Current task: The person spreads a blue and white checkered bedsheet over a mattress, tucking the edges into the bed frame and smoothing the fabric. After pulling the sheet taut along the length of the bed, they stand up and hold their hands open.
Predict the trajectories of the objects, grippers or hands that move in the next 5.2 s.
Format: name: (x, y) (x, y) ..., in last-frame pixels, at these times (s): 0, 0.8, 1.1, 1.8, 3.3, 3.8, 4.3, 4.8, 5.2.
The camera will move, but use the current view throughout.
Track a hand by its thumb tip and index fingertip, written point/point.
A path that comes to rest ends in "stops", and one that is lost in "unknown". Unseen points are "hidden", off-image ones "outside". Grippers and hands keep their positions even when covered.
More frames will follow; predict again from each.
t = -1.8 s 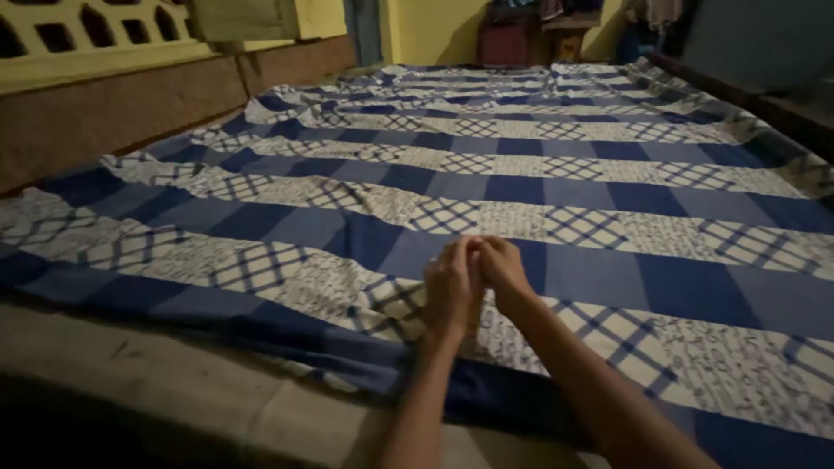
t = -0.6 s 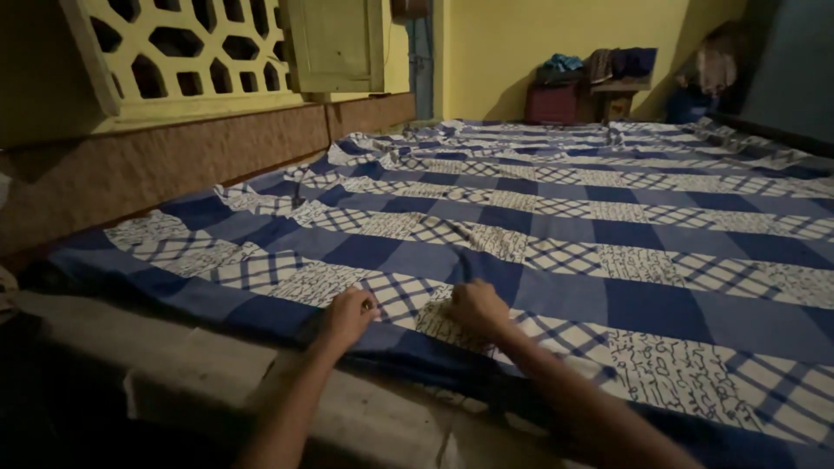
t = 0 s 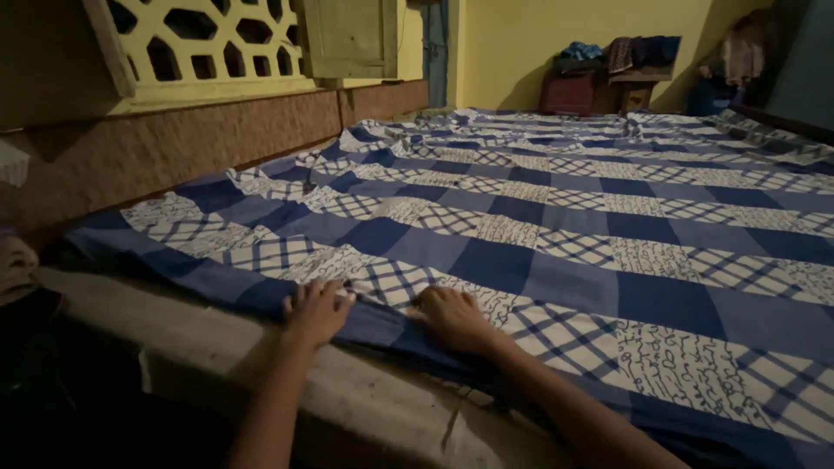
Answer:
blue and white checkered bedsheet: (515, 241) (515, 234) (500, 221) (467, 197) (378, 156) (384, 125) (384, 125) (418, 166) (415, 184)
wooden window shutter: (108, 44) (108, 44) (108, 44) (108, 44) (108, 44) outside outside (190, 11) (181, 44)
left hand: (350, 299)/(340, 282) (440, 271)/(432, 258) (417, 273)/(410, 265) (411, 284)/(396, 262) (249, 223)/(243, 221) (159, 106)/(127, 101) (250, 133)/(241, 109) (253, 227)/(248, 210) (236, 293)/(233, 262)
right hand: (414, 316)/(419, 301) (622, 289)/(637, 268) (498, 278)/(519, 269) (458, 281)/(481, 258) (304, 254)/(316, 234) (119, 59)/(147, 28) (248, 78)/(263, 80) (282, 102)/(277, 70) (300, 201)/(301, 171)

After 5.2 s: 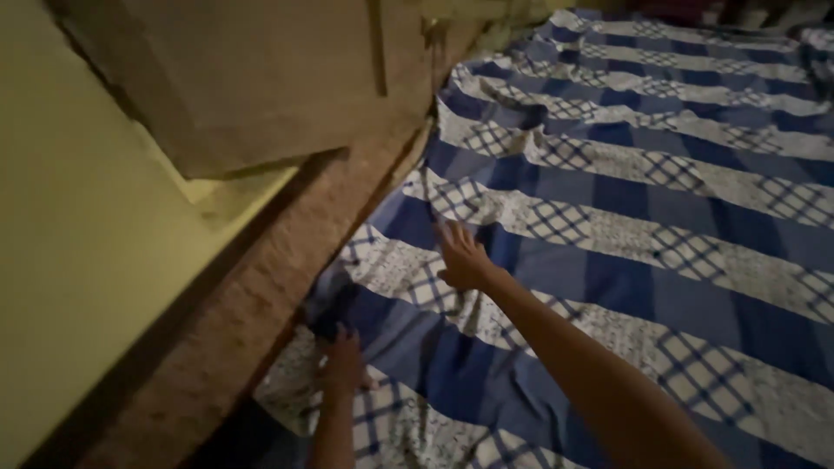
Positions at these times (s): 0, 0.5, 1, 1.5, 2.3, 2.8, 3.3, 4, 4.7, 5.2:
blue and white checkered bedsheet: (586, 234) (582, 224) (569, 220) (612, 242) (589, 241) (606, 242) (596, 238) (555, 218) (537, 219) (516, 223)
left hand: (377, 391)/(353, 331) (367, 376)/(349, 318) (377, 385)/(356, 326) (341, 301)/(335, 303) (382, 314)/(370, 311) (407, 284)/(386, 277) (337, 271)/(333, 275) (319, 289)/(313, 279) (339, 291)/(343, 269) (323, 283)/(314, 266)
right hand: (441, 275)/(435, 225) (480, 321)/(484, 281) (428, 382)/(434, 332) (461, 338)/(459, 312) (392, 373)/(392, 331) (389, 344)/(375, 327) (416, 315)/(416, 285) (382, 300)/(376, 277) (383, 220)/(387, 215) (367, 220)/(365, 215)

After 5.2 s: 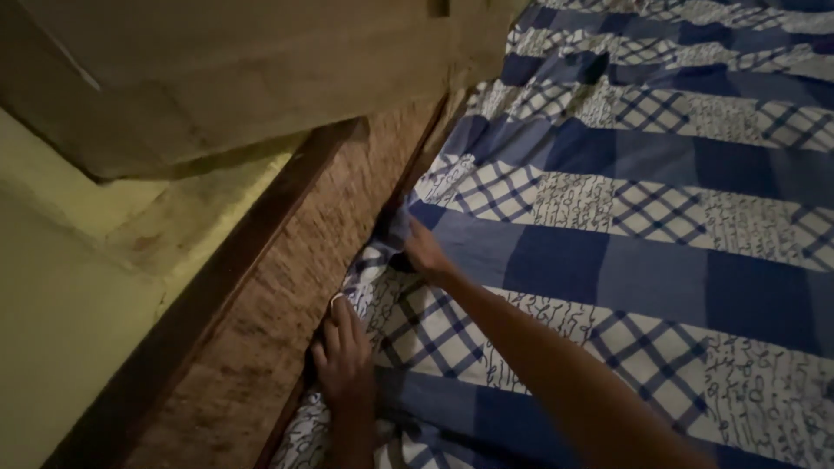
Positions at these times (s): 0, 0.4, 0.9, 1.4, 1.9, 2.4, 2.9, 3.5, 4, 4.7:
blue and white checkered bedsheet: (619, 228) (608, 231) (612, 240) (615, 238) (675, 254) (721, 295) (750, 310) (760, 330) (763, 350) (744, 376)
left hand: (355, 324)/(341, 301) (355, 322)/(347, 303) (367, 310)/(359, 328) (356, 341)/(337, 355) (365, 381)/(353, 344) outside outside/(292, 441) outside outside outside
right hand: (403, 225)/(398, 215) (407, 262)/(395, 236) (413, 270)/(385, 246) (393, 281)/(384, 255) (436, 397)/(437, 345) outside outside outside outside outside

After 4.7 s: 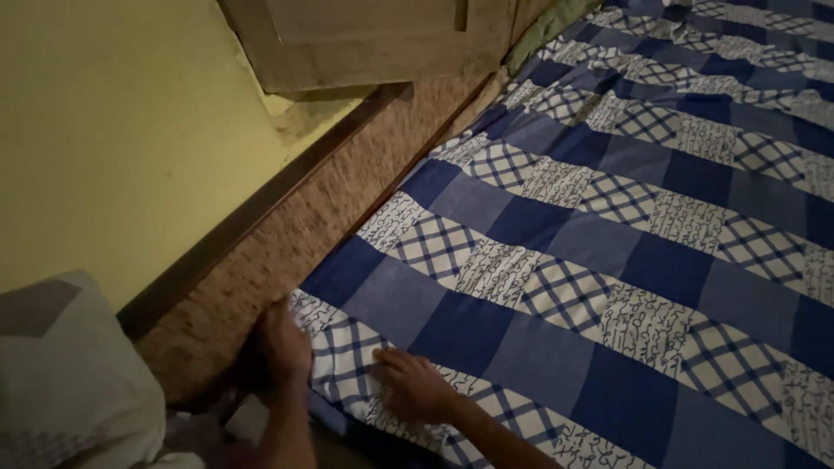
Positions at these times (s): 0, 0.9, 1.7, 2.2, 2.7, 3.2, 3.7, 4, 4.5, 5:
blue and white checkered bedsheet: (606, 248) (591, 247) (535, 233) (540, 236) (590, 250) (648, 252) (703, 278) (710, 286) (718, 300) (688, 307)
left hand: (297, 301)/(288, 298) (265, 379)/(265, 381) (307, 371)/(267, 378) (279, 372)/(242, 371) (334, 366)/(295, 358) (500, 394)/(476, 361) (547, 419)/(515, 378) (548, 421)/(515, 378) (551, 433)/(517, 385) (529, 467)/(505, 429)
right hand: (383, 401)/(367, 368) (358, 330)/(306, 313) (321, 354)/(299, 328) (384, 317)/(384, 290) (427, 368)/(446, 320) (565, 400)/(588, 366) (586, 438)/(607, 399) (588, 438)/(609, 398) outside/(604, 429) outside/(593, 436)

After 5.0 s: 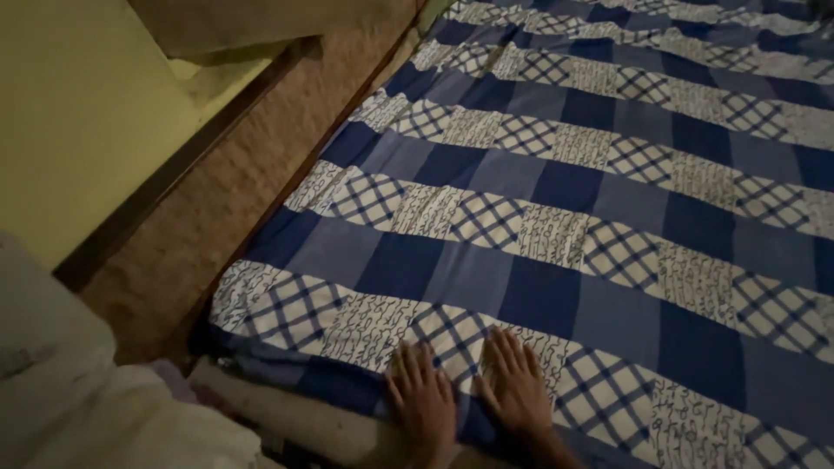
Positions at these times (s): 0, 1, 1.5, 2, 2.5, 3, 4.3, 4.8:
blue and white checkered bedsheet: (554, 208) (548, 242) (544, 239) (552, 252) (548, 257) (552, 261) stops
left hand: (443, 368)/(420, 341) (353, 370)/(351, 382) (382, 384)/(376, 390) (364, 401)/(376, 397) (357, 392)/(386, 366) (383, 393)/(402, 381) (341, 389)/(368, 367) (337, 385)/(348, 365)
right hand: (479, 372)/(494, 332) (446, 427)/(441, 375) (457, 411)/(453, 408) outside/(437, 464) (497, 410)/(488, 411) (484, 437)/(471, 444) (504, 418)/(490, 416) (513, 420)/(499, 408)

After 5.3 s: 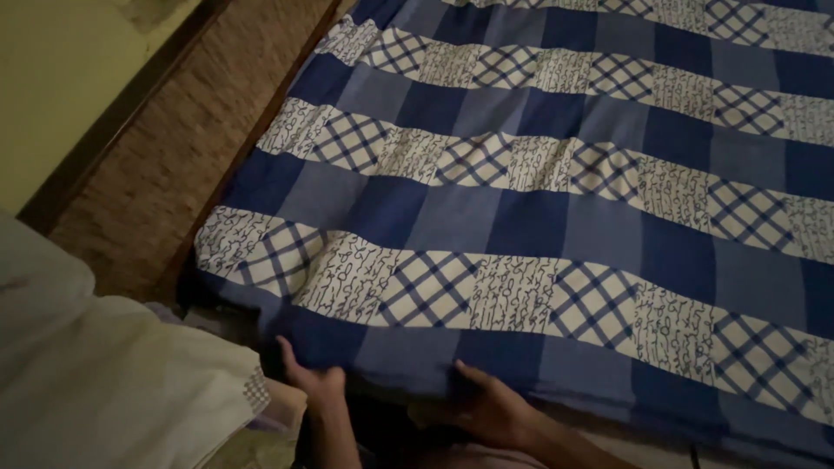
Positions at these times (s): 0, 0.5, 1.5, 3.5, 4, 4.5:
blue and white checkered bedsheet: (534, 202) (538, 203) (500, 170) (430, 152) (386, 152) (429, 157)
left hand: (275, 340)/(293, 322) (248, 318)/(256, 300) (256, 327)/(267, 304) unknown
right hand: (459, 362)/(434, 384) (435, 384)/(427, 397) (408, 211)/(408, 198) (289, 170)/(295, 177) (246, 196)/(244, 150) (165, 299)/(167, 262)

